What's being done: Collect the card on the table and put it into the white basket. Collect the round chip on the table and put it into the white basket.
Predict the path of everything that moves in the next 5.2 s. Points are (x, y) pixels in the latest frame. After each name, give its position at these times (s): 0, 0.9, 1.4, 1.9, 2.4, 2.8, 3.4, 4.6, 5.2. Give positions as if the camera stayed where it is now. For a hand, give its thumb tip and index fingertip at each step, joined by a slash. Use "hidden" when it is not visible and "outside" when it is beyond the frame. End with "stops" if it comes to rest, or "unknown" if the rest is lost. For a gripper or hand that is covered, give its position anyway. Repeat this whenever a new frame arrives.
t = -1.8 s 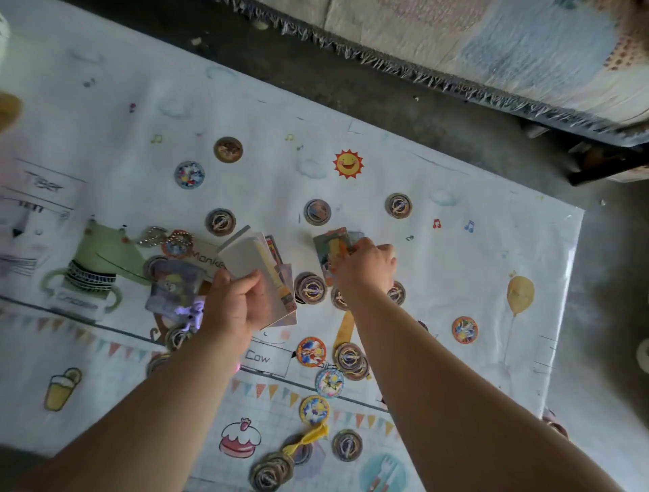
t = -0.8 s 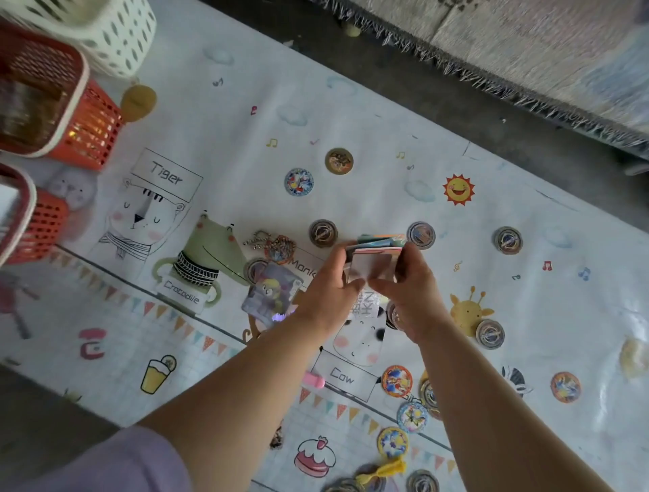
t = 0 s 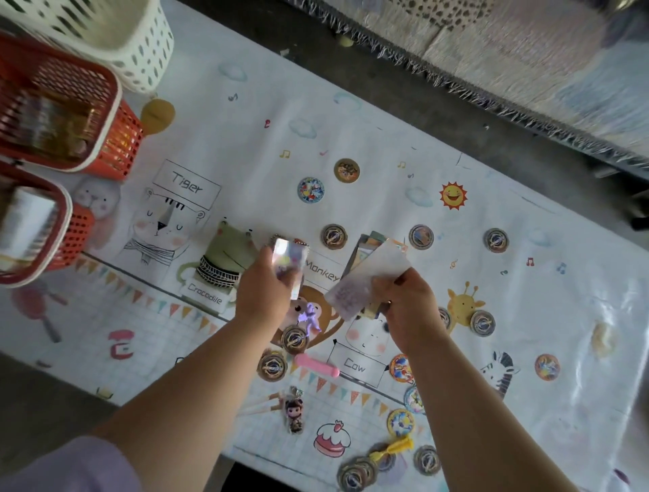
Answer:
stack of cards: (369, 276) (336, 293) hidden hidden hidden outside (94, 26) (101, 32) (101, 32)
left hand: (297, 264)/(279, 260) (347, 304)/(308, 236) unknown
right hand: (375, 288)/(372, 271) (326, 313)/(354, 280) unknown

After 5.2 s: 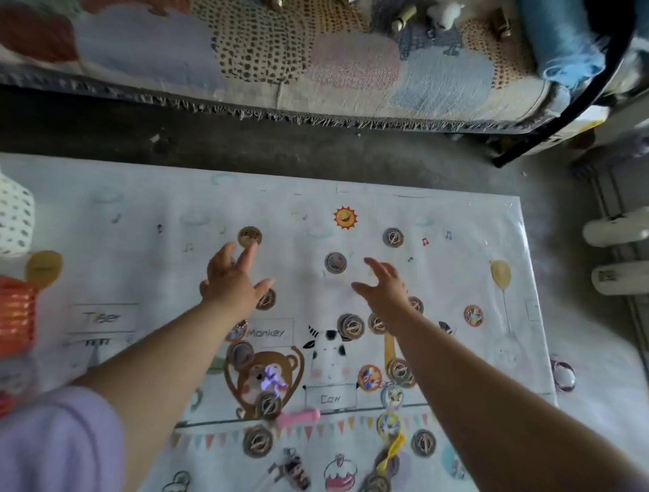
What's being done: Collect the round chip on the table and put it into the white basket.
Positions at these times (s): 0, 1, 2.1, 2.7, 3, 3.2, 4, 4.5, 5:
yellow plastic toy: (391, 450) (391, 450) (391, 450) (391, 450) (391, 450) (391, 450) (391, 450) (399, 435) (419, 435)
left hand: (270, 276)/(251, 242) (257, 334)/(253, 300) (330, 316)/(310, 287) (340, 323)/(315, 290) (348, 328)/(316, 291) (344, 332)/(319, 293) (363, 439)/(392, 417) (358, 466)/(378, 445) (365, 466)/(390, 446)
right hand: (353, 283)/(365, 258) (365, 336)/(362, 308) (418, 323)/(427, 295) (358, 319)/(369, 299) (435, 351)/(451, 341) (372, 345)/(390, 329) (428, 425)/(427, 398) (394, 433)/(399, 455) (425, 432)/(426, 422)

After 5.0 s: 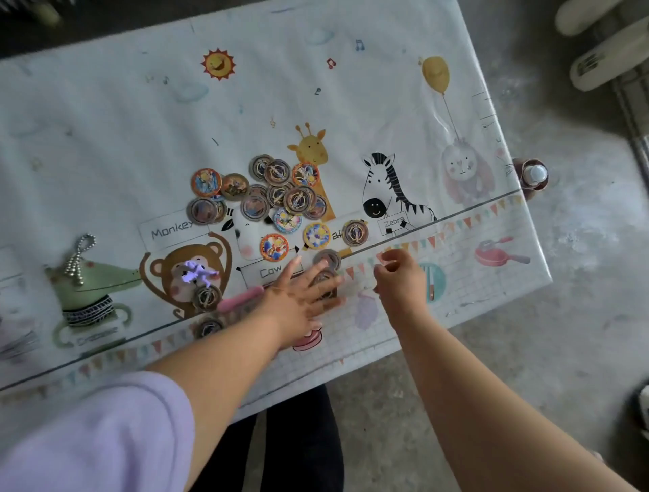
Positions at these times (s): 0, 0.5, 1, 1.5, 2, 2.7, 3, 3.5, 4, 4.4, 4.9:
bunch of round chips: (276, 199) (277, 201) (277, 201) (277, 201) (274, 199) (274, 199) (272, 194) (269, 193) (269, 187) (260, 184) (269, 182)
yellow plastic toy: (382, 272) (406, 265) stops
pink plastic stick: (239, 299) (239, 299) (239, 299) (228, 302) (240, 362) (254, 346) stops
doll keychain: hidden (248, 333) (295, 287) hidden hidden (289, 325) stops
left hand: (326, 316)/(348, 292) (253, 276)/(252, 249) (188, 302)/(201, 286) (211, 325)/(202, 287) (205, 325)/(190, 283) (232, 277)/(239, 268) (234, 231)/(235, 210) (233, 295)/(250, 232) (276, 264)/(288, 219) (242, 209)/(191, 154) (265, 249)/(244, 170)
right hand: (380, 267)/(380, 258) (255, 366)/(234, 357) (302, 297)/(285, 303) (247, 293)/(239, 287) (224, 343)/(211, 340) (285, 271)/(266, 280) (303, 254)/(278, 243) (291, 266)/(270, 266) (335, 224)/(330, 200) (289, 210)/(305, 177) (271, 223)/(285, 157)

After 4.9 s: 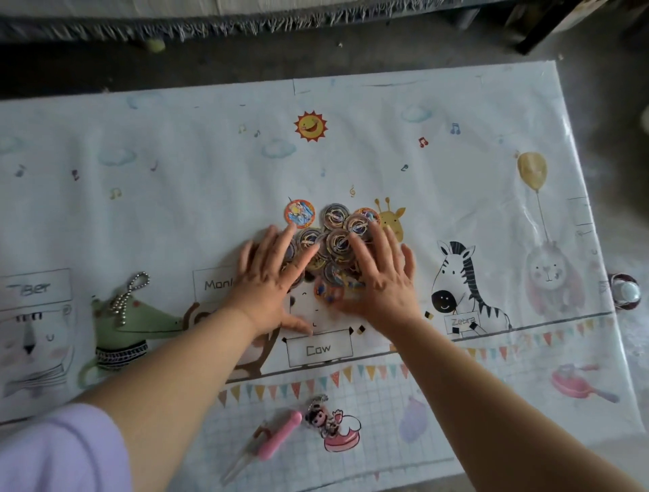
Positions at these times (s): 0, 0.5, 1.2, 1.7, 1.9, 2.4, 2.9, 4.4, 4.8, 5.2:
bunch of round chips: (330, 246) (328, 225) (324, 241) (322, 249) (320, 247) (323, 247) (314, 251) (284, 273) (292, 280) (287, 282)
left hand: (317, 328)/(313, 240) (324, 232)/(322, 214) (331, 266)/(301, 215) (320, 288)/(313, 204) (314, 271)/(315, 217) (327, 258)/(311, 235) (289, 234)/(290, 231) (266, 267)/(250, 257) (284, 265)/(281, 261) (249, 253)/(268, 262)
right hand: (328, 300)/(356, 231) (333, 220)/(328, 211) (324, 266)/(353, 219) (319, 286)/(326, 201) (321, 277)/(330, 214) (318, 263)/(330, 237) (326, 252)/(349, 235) (312, 278)/(309, 239) (311, 276)/(312, 255) (284, 266)/(294, 266)

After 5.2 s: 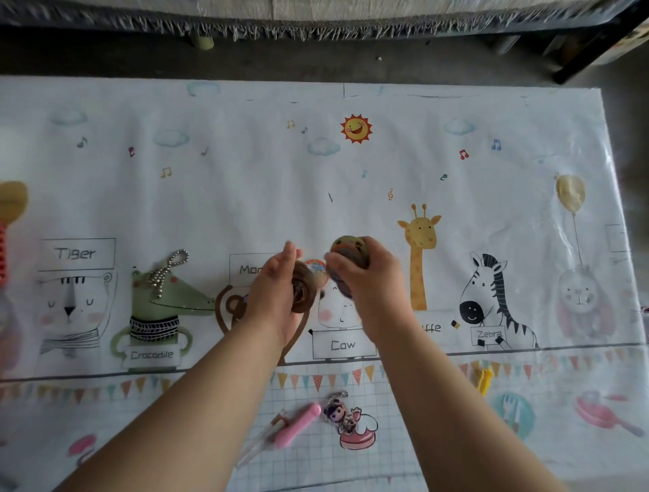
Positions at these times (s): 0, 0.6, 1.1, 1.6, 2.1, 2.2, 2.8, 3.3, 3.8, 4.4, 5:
bunch of round chips: (319, 276) (284, 280) (248, 275) (246, 281) (219, 297) (216, 300) (120, 269) outside outside outside outside
left hand: (290, 242)/(305, 253) (268, 248)/(286, 248) (242, 243)/(245, 246) (214, 247)/(233, 250) (199, 263)/(202, 271) (192, 267)/(197, 274) (36, 244)/(37, 232) outside outside outside (102, 301)/(112, 284)
right hand: (326, 257)/(336, 257) (299, 274)/(281, 255) (311, 283)/(317, 251) (252, 276)/(250, 262) (304, 285)/(310, 265) (303, 283)/(312, 268) (30, 292)/(37, 245) outside outside outside (250, 288)/(241, 248)

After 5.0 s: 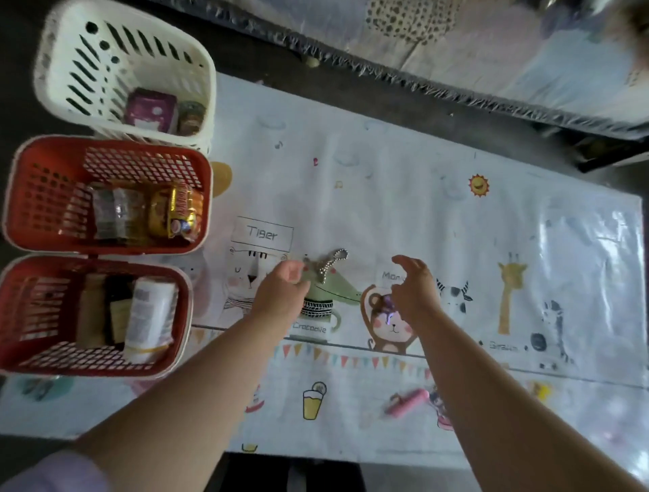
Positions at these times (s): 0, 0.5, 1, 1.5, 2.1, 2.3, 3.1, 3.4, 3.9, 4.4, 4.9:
silver bead chain: (331, 264) (342, 269) (420, 344) (437, 353) (403, 391) (409, 394) (399, 374) (384, 314) (186, 166) hidden hidden
small purple toy: (388, 307) (380, 299) (474, 371) hidden hidden hidden hidden hidden hidden (183, 119) (183, 119)
yellow plastic toy: (542, 391) (542, 391) (542, 391) (526, 384) (457, 398) (441, 390) (433, 369) (442, 291) (299, 166) (163, 95) (163, 95)
pink plastic stick: (408, 403) (408, 403) (408, 403) (408, 403) (411, 395) (417, 394) (404, 363) (388, 299) (198, 150) (105, 58) (128, 79)
doll keychain: (436, 400) (436, 400) (436, 400) (436, 400) (438, 395) (432, 393) (426, 383) (430, 307) (269, 176) hidden hidden
left hand: (306, 278)/(305, 265) (332, 289)/(342, 284) (419, 335)/(435, 339) (449, 358)/(451, 362) (423, 408)/(407, 389) (435, 393)/(406, 398) (416, 364)/(403, 380) (404, 298)/(394, 324) (200, 136)/(208, 160) (63, 34)/(69, 13) (52, 92)/(36, 72)
right hand: (402, 289)/(392, 257) (389, 333)/(372, 298) (495, 370)/(501, 366) (526, 382)/(528, 402) (453, 412)/(462, 401) (448, 405)/(455, 404) (424, 381)/(432, 393) (433, 300)/(442, 319) (259, 169)/(264, 180) (141, 55)/(168, 57) (177, 112)/(185, 101)

